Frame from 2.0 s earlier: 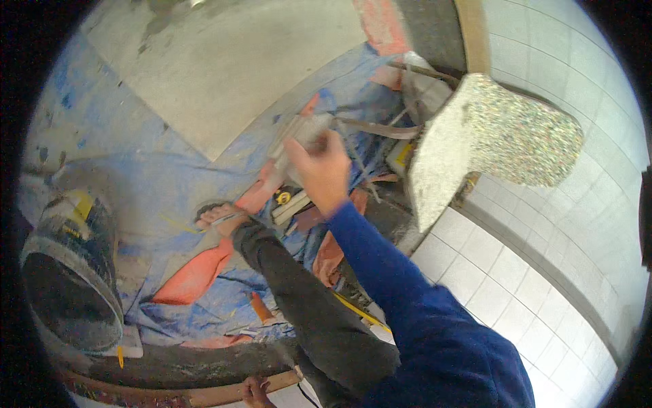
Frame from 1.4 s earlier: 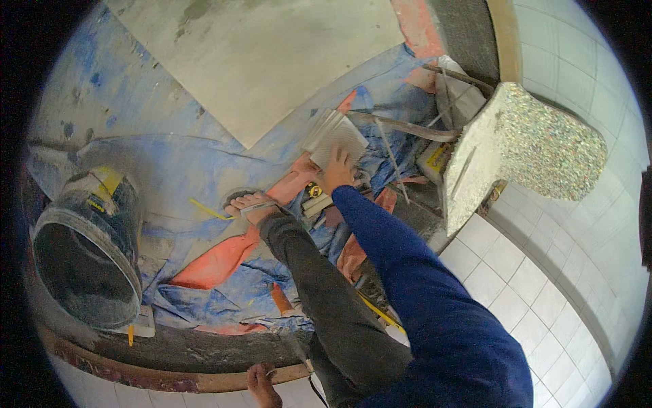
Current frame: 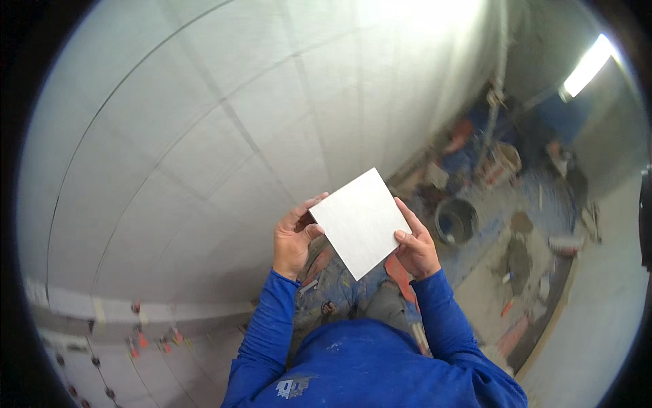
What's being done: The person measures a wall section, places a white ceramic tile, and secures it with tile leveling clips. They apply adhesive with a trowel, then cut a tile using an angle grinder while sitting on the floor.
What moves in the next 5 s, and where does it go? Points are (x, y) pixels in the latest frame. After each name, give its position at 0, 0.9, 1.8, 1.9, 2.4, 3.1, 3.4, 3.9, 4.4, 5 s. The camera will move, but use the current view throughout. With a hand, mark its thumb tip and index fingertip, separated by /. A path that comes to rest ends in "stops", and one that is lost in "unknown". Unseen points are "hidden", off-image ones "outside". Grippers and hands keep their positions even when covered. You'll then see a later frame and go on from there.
white square ceramic tile: (362, 222) hidden hidden hidden hidden hidden hidden hidden outside outside

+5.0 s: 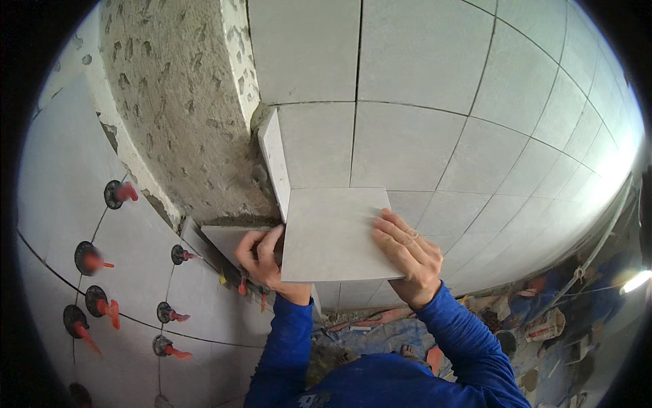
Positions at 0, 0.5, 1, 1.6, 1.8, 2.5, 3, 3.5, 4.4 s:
white square ceramic tile: (339, 234) (340, 202) (340, 170) (335, 173) (334, 170) (334, 166) (327, 173) stops
left hand: (302, 235)/(281, 227) (292, 230)/(277, 227) (289, 228)/(279, 227) (265, 228)/(247, 217) (256, 188)/(234, 161) (278, 177)/(247, 123) (267, 186)/(259, 128) (270, 183)/(256, 128) (250, 180)/(264, 131)
right hand: (386, 249)/(378, 232) (395, 226)/(387, 204) (406, 192)/(399, 167) (404, 197)/(396, 168) (403, 195)/(395, 167) (402, 193)/(399, 167) (392, 192)/(391, 166) (394, 191)/(397, 167) (399, 197)/(391, 172)

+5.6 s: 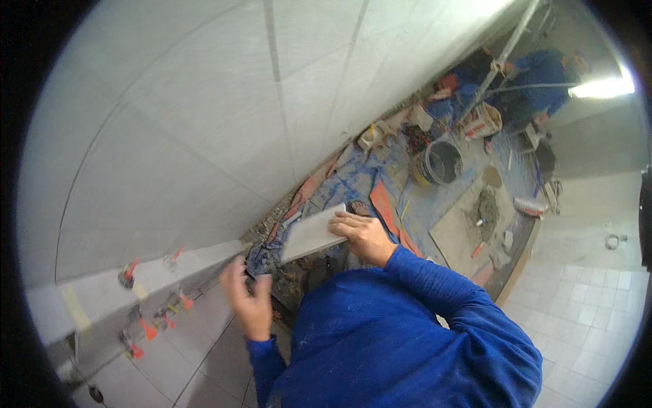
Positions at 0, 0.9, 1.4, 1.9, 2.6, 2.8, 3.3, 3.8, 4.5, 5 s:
white square ceramic tile: (314, 234) (317, 206) (297, 198) (312, 192) stops
yellow and black tape measure: hidden (408, 261) (408, 261) (408, 261) (408, 261) (406, 265) (407, 199) (327, 181) hidden hidden
left hand: (260, 284)/(238, 266) (302, 211)/(297, 211) (283, 202)/(278, 203) (316, 226)/(312, 228) (338, 277)/(335, 274) (339, 271)/(334, 270) (392, 203)/(385, 204) (322, 178)/(308, 171) unknown
right hand: (342, 238)/(331, 227) (413, 253)/(414, 253) (397, 281)/(398, 283) (386, 281)/(385, 283) (397, 269)/(405, 274) (397, 266)/(405, 271) (407, 205)/(395, 198) (336, 198)/(311, 160) unknown

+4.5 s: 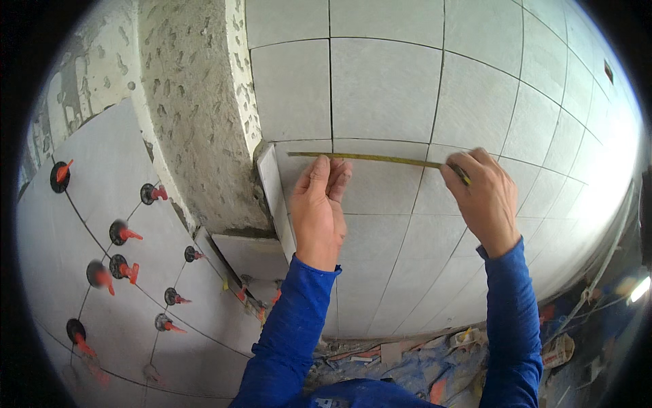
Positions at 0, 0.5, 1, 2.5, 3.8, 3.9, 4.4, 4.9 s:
yellow and black tape measure: (461, 174) (440, 160) (440, 158) (444, 236) (436, 218) (429, 216) (423, 214) (443, 306)
left hand: (319, 160)/(326, 161) (307, 157)/(318, 160) (304, 155)/(317, 159) (339, 223)/(346, 228) (324, 212)/(331, 215) (318, 208)/(324, 212) (316, 209)/(322, 211) (374, 292)/(375, 298)
right hand: (448, 168)/(453, 167) (426, 153)/(435, 151) (424, 155)/(436, 150) (428, 227)/(433, 223) (423, 214)/(430, 209) (418, 211)/(424, 206) (412, 210)/(420, 204) (426, 308)/(433, 288)

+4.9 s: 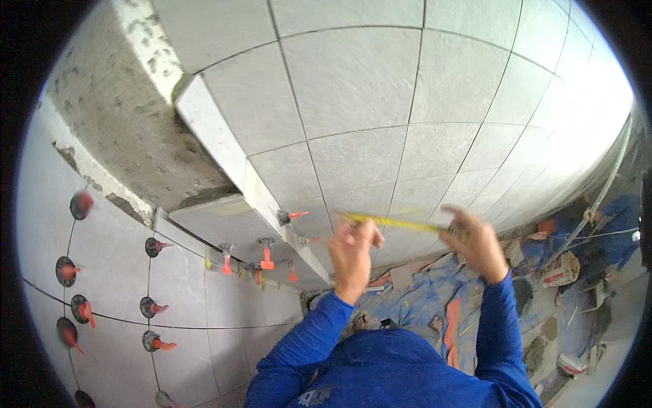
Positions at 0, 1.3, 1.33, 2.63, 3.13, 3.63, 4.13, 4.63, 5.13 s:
yellow and black tape measure: (458, 234) (470, 317) (470, 316) hidden hidden hidden hidden hidden hidden
red and black tile leveling clip: hidden hidden hidden hidden hidden (498, 264) (498, 269) (487, 270) (446, 246)
left hand: (376, 227)/(378, 234) (477, 296)/(466, 301) (479, 294)/(468, 298) (456, 287)/(449, 288) (489, 267)/(488, 264) (496, 268)/(498, 265) (499, 270)/(496, 269) (489, 269)/(486, 268) (439, 241)/(438, 240)
right hand: (440, 237)/(443, 212) (470, 319)/(474, 316) (471, 319)/(474, 316) outside (479, 297)/(481, 298) (478, 290)/(475, 294) (540, 271)/(538, 270) (594, 268)/(588, 244) (463, 246)/(458, 236)

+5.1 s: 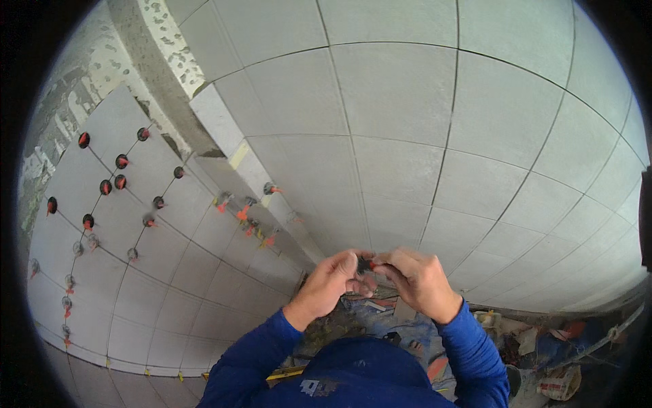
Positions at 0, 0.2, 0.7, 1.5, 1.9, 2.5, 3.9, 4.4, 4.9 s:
red and black tile leveling clip: (366, 265) (329, 245) (286, 196) (263, 144) (254, 150) (254, 149) (249, 149) (251, 150) (244, 151)
left hand: (360, 257)/(372, 259) (327, 249)/(327, 229) (281, 213)/(279, 184) (196, 102)/(187, 113) (200, 98)/(193, 107) (199, 96)/(193, 103) (193, 103)/(193, 112) (245, 159)/(265, 152) (241, 147)/(254, 144)
right hand: (378, 272)/(380, 262) (345, 244)/(349, 239) (294, 186)/(297, 192) (268, 145)/(273, 147) (264, 150)/(266, 153) (264, 147)/(263, 153) (256, 152)/(263, 150) (259, 155)/(271, 148) (258, 159)/(261, 150)

